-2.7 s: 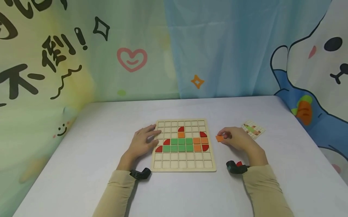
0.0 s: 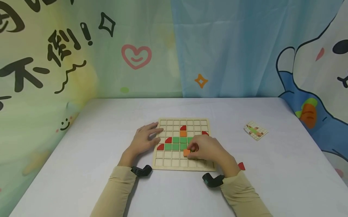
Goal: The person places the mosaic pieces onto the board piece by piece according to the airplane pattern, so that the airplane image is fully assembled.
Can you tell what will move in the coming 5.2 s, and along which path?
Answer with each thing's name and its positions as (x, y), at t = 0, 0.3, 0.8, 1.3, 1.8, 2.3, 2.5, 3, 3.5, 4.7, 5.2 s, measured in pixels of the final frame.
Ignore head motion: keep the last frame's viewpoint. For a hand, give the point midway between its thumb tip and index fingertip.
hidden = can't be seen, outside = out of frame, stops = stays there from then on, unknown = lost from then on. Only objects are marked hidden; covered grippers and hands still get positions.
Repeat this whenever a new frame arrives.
red quarter-circle mosaic tile: (241, 166) (241, 166) (241, 166) (241, 166) (241, 166) (241, 166) (241, 166) (241, 166) (234, 160) (222, 146) (220, 144)
right hand: (191, 153) (190, 155) (189, 155) (189, 156) (188, 156) (188, 156) (188, 154) (226, 161) (234, 161) (222, 145) (223, 145)

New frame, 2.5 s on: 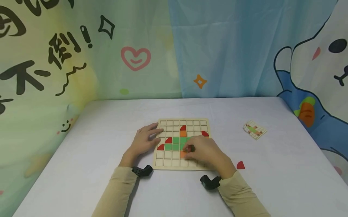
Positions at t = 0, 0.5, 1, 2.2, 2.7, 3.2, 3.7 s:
red quarter-circle mosaic tile: (240, 165) (240, 165) (234, 159) (221, 145) (219, 144) (215, 141) (186, 158)
right hand: (188, 153) (226, 160) (234, 160) (222, 144) (222, 145) (218, 142) (191, 156)

